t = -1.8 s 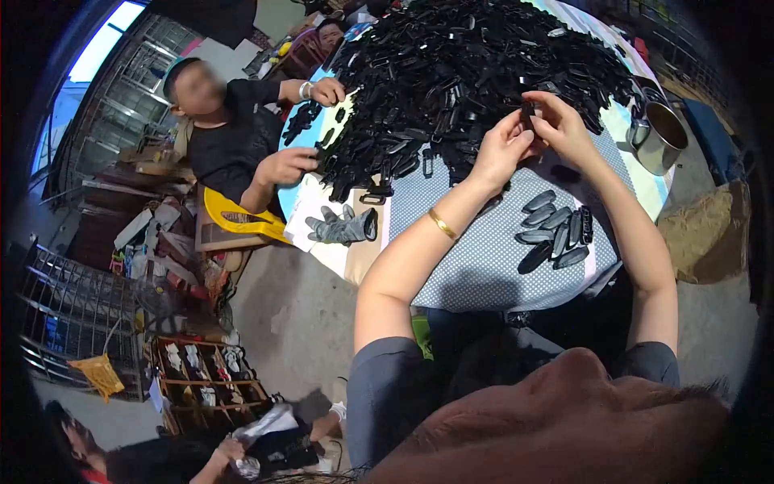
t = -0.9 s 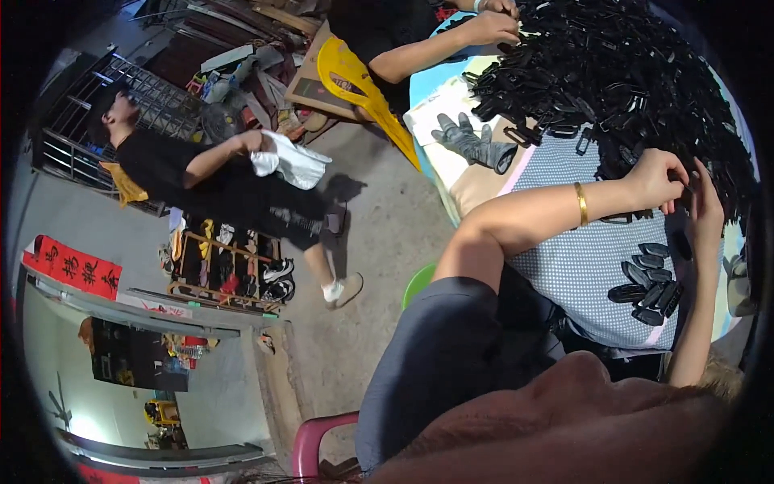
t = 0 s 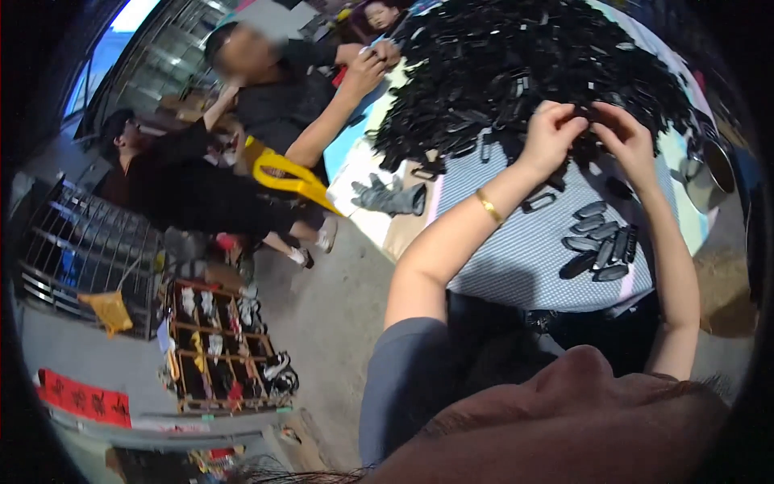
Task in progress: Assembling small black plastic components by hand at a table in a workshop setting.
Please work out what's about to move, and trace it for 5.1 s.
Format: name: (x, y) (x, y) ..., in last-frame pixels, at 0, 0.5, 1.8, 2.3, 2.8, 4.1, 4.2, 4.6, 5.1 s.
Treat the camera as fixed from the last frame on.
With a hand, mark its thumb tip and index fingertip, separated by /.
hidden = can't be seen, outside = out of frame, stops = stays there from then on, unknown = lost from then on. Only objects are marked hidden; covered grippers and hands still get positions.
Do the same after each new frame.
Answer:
black oval plastic shell: hidden hidden hidden hidden hidden (579, 133) (579, 134) (579, 141) (569, 180)
left hand: (579, 124)/(580, 122) (584, 128)/(583, 113) (548, 208)/(554, 179) (564, 181)/(563, 168) (572, 178)/(576, 165) (572, 143)/(572, 125) (571, 141)/(571, 123) (570, 135)/(578, 125) (583, 219)/(589, 203)
right hand: (597, 126)/(593, 105) (593, 137)/(591, 117) (573, 167)/(571, 152) (588, 161)/(590, 158) (595, 140)/(589, 117) (587, 150)/(582, 128) (584, 150)/(580, 128) (574, 157)/(575, 144) (572, 191)/(568, 178)

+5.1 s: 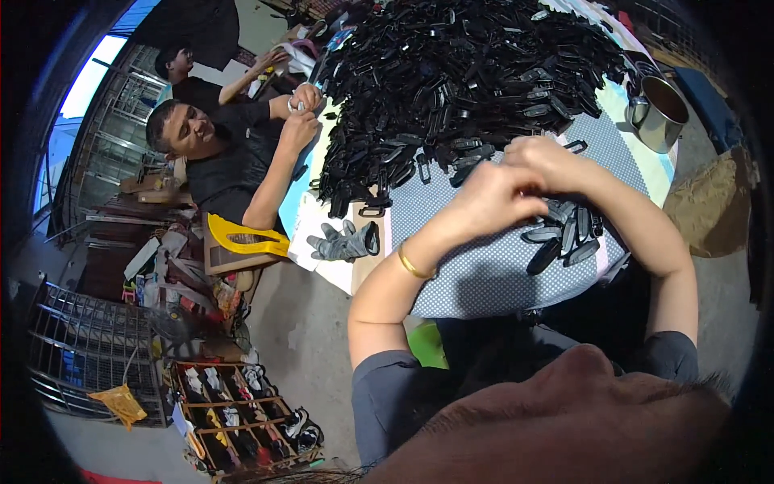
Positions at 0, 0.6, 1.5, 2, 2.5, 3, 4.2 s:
black oval plastic shell: (508, 176) (507, 227) stops
black oval plastic shell: hidden (512, 138) (507, 115) (501, 114) (502, 117) (505, 121) (528, 204)
left hand: (534, 209)/(536, 190) (504, 149)/(501, 130) (509, 129)/(502, 110) (504, 125)/(500, 106) (498, 130)/(491, 110) (490, 116)/(496, 102) (541, 166)/(540, 147)
right hand: (517, 183)/(509, 171) (538, 94)/(525, 79) (516, 122)/(506, 97) (513, 122)/(504, 111) (514, 131)/(507, 107) (510, 136)/(510, 121) (526, 98)/(518, 85)

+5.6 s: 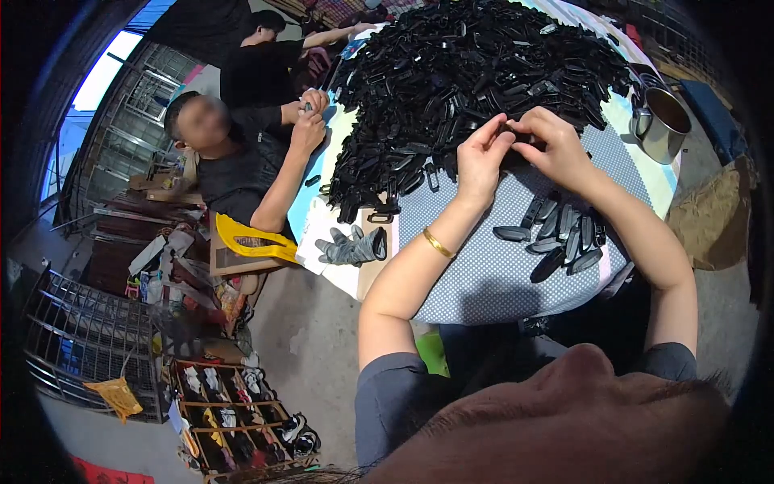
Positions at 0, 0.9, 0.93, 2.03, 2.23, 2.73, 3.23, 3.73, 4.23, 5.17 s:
black oval plastic shell: (512, 131) (513, 140) (514, 142) (519, 211) (519, 223) stops
black oval plastic shell: hidden hidden hidden hidden hidden (513, 137) (510, 125) (513, 132) (523, 147) (542, 199)
left hand: (506, 135)/(505, 120) (494, 128)/(501, 120) (496, 129)/(500, 121) (542, 193)/(546, 160) (538, 184)/(540, 168) (525, 164)/(524, 152) (506, 135)/(502, 116) (502, 130)/(505, 116) (516, 145)/(515, 128) (505, 136)/(509, 127)
right hand: (519, 145)/(515, 124) (515, 150)/(512, 128) (516, 152)/(513, 131) (571, 152)/(564, 140) (576, 168)/(564, 153) (528, 122)/(522, 108) (525, 134)/(517, 116) (518, 140)/(517, 125) (532, 155)/(527, 143) (516, 151)/(514, 144)

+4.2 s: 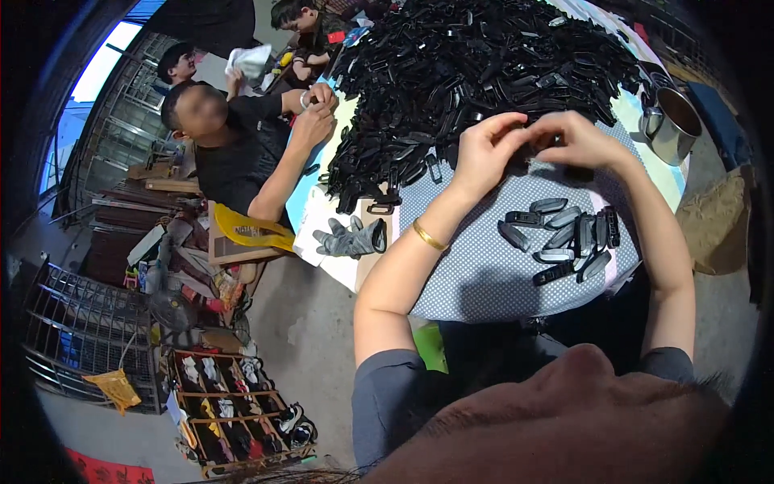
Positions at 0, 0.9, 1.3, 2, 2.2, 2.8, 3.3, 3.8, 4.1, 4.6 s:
black oval plastic shell: (532, 140) (550, 195) stops
black oval plastic shell: hidden hidden (471, 132) (474, 138) (487, 132) (513, 128) (509, 128) (512, 135) (521, 144) (523, 225)
left hand: (524, 139)/(524, 121) (513, 129)/(517, 120) (453, 105)/(470, 105) (478, 118)/(472, 108) (495, 127)/(489, 115) (508, 138)/(506, 122) (503, 129)/(504, 113) (498, 126)/(507, 114) (512, 135)/(512, 119) (520, 147)/(519, 148)
right hand: (540, 149)/(535, 137) (523, 144)/(521, 137) (518, 162)/(515, 146) (509, 177)/(499, 163) (519, 125)/(509, 94) (522, 123)/(521, 128) (515, 131)/(522, 126) (512, 153)/(514, 146) (534, 146)/(526, 132) (524, 133)/(526, 134)

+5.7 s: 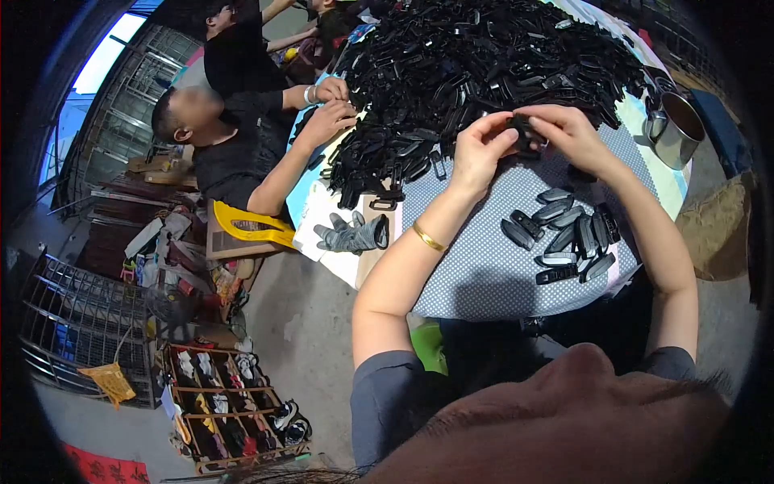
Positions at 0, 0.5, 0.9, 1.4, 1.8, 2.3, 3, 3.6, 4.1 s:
black oval plastic shell: (521, 123) (518, 126) (519, 131) (532, 191) stops
black oval plastic shell: hidden hidden hidden hidden (513, 156) (518, 154) (504, 127) (516, 125) (520, 136)
left hand: (511, 132)/(511, 117) (514, 130)/(512, 112) (506, 123)/(513, 111) (480, 181)/(479, 153) (507, 170)/(505, 151) (521, 170)/(514, 148) (517, 140)/(504, 114) (510, 132)/(506, 113) (511, 129)/(518, 117)
right hand: (532, 121)/(518, 114) (526, 130)/(524, 116) (519, 150)/(519, 136) (545, 196)/(542, 182) (542, 161)/(544, 153) (540, 140)/(531, 119) (528, 135)/(518, 117) (523, 143)/(519, 122) (518, 155)/(526, 145)

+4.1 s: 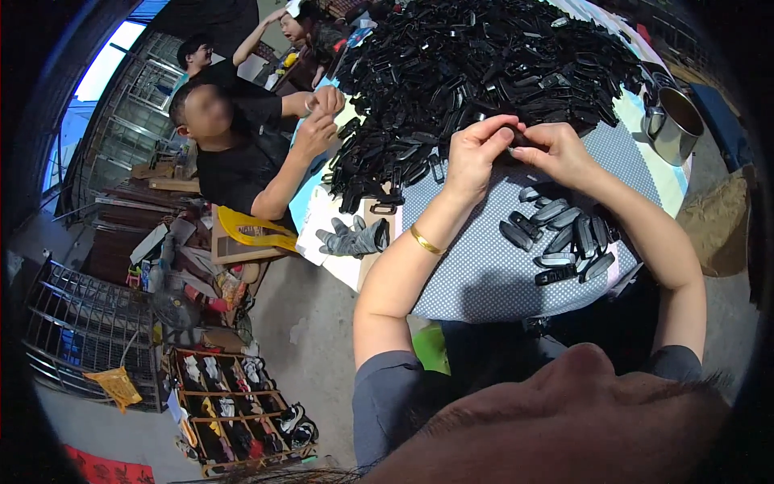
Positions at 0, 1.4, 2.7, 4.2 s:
black oval plastic shell: (516, 138) (520, 215) stops
black oval plastic shell: hidden (532, 156) (514, 132) (534, 194)
left hand: (508, 130)/(515, 118) (537, 170)/(529, 152) (500, 128)/(507, 116) (512, 180)/(509, 165)
right hand: (516, 156)/(525, 146) (543, 110)/(540, 102) (513, 149)/(515, 137) (525, 154)/(525, 146)

